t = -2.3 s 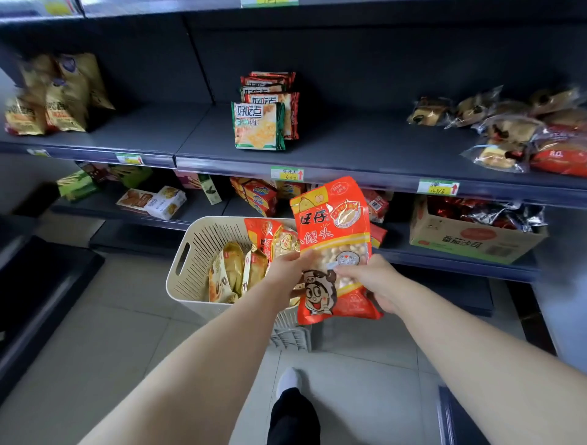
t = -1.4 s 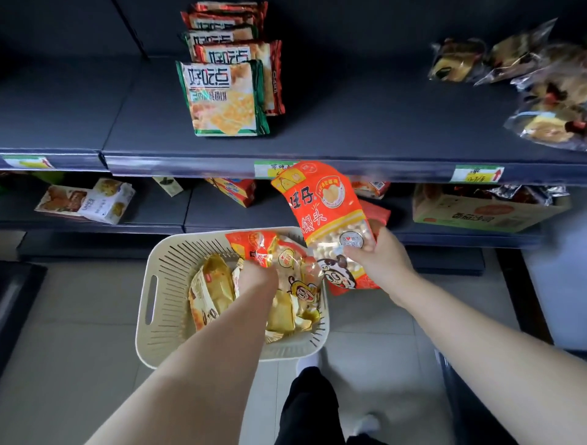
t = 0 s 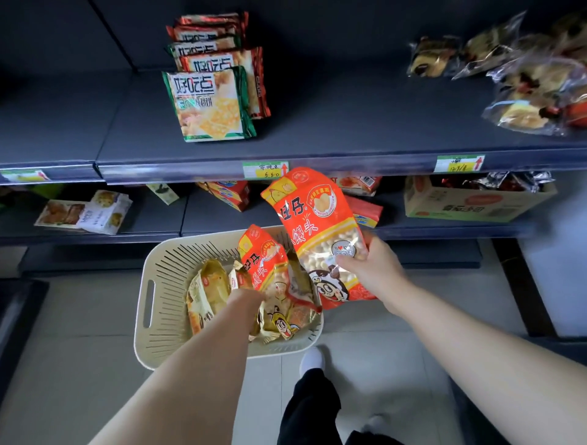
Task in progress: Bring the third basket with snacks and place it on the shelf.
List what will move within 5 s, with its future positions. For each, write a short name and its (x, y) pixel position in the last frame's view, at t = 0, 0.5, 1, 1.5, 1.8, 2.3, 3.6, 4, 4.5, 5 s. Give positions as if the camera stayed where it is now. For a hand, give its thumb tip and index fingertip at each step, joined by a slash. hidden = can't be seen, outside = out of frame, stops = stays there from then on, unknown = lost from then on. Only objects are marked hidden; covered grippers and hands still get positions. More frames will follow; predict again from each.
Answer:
red snack bag with white cartoon face: (321, 237) (330, 226) (359, 244) (532, 270) outside hidden outside outside hidden hidden
red snack bag with yellow cartoon face: hidden hidden (263, 277) (369, 284) outside hidden outside outside outside outside
right hand: (337, 255)/(351, 250) (337, 246)/(347, 238) (362, 268)/(374, 255) (569, 320)/(573, 296) unknown

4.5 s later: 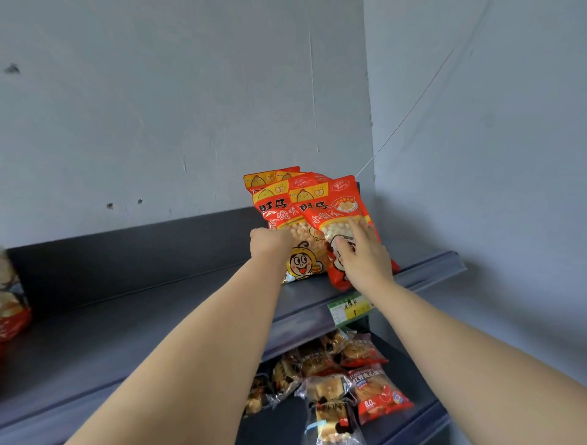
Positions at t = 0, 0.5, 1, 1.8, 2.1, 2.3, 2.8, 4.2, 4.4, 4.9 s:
red snack bag with white cartoon face: (339, 229) (348, 239) stops
right hand: (338, 233)/(348, 214) (319, 308)/(320, 277) outside unknown

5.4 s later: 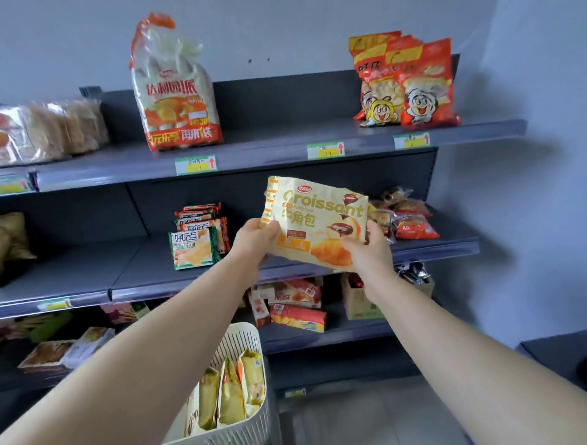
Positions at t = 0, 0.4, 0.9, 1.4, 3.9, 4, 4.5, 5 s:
yellow croissant packet: (316, 223) (314, 124) (308, 93) (309, 96) hidden hidden hidden hidden
yellow croissant packet: (205, 399) (205, 399) (205, 399) (205, 399) (205, 399) (205, 399) (204, 397) (187, 393)
left hand: (275, 221)/(275, 224) (271, 125)/(268, 125) (278, 97)/(281, 101) (292, 85)/(281, 93) (182, 382)/(179, 391) (186, 387)/(181, 398) (203, 394)/(192, 405) (170, 394)/(176, 397)
right hand: (344, 236)/(351, 220) (342, 144)/(356, 115) (342, 104)/(343, 82) (326, 101)/(331, 84) (241, 352)/(242, 345) (238, 355)/(237, 347) (235, 368)/(233, 362) (231, 371)/(228, 367)

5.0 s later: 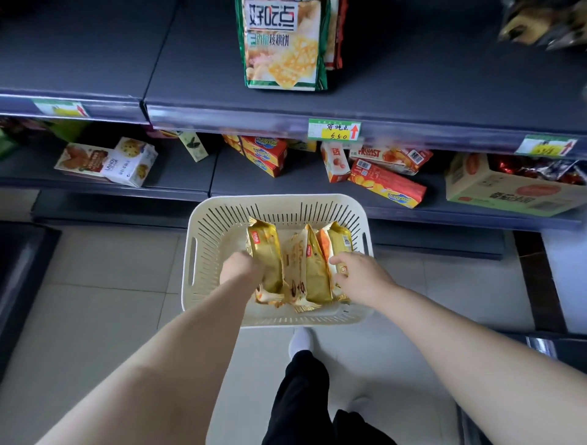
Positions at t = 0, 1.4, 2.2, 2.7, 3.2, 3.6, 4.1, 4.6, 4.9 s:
yellow croissant packet: (265, 261) outside hidden hidden hidden hidden hidden hidden hidden
left hand: (252, 268)/(257, 269) (514, 282)/(485, 282) unknown
right hand: (337, 270)/(328, 259) outside unknown

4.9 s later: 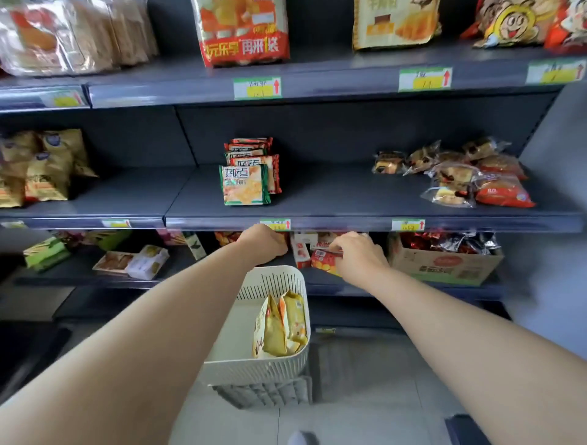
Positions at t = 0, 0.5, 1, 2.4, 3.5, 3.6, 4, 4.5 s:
yellow croissant packet: (270, 328) (270, 328) (267, 324) (316, 319) (399, 64) (403, 45) outside (429, 7)
left hand: (284, 246)/(274, 252) (251, 313)/(244, 316) (265, 330)/(254, 329) (282, 293)/(272, 301) (348, 74)/(328, 59) (351, 54)/(331, 38) (372, 8)/outside (383, 46)/(374, 25)
right hand: (341, 256)/(328, 243) (301, 303)/(292, 295) (293, 302)/(288, 298) (329, 322)/(340, 322) (474, 68)/(474, 65) (472, 56)/(475, 48) (475, 11)/outside (438, 39)/(447, 12)

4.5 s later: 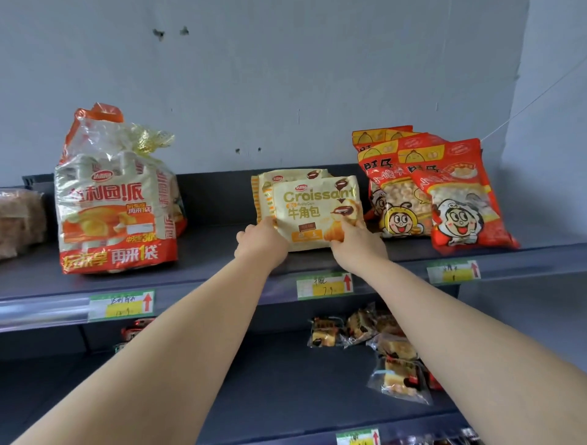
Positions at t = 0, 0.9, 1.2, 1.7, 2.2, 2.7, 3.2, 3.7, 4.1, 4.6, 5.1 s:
left hand: (281, 243)/(272, 222) (224, 369)/(239, 357) outside outside outside outside outside outside outside outside outside
right hand: (334, 238)/(338, 213) (270, 383)/(273, 357) outside outside outside outside outside outside outside outside outside

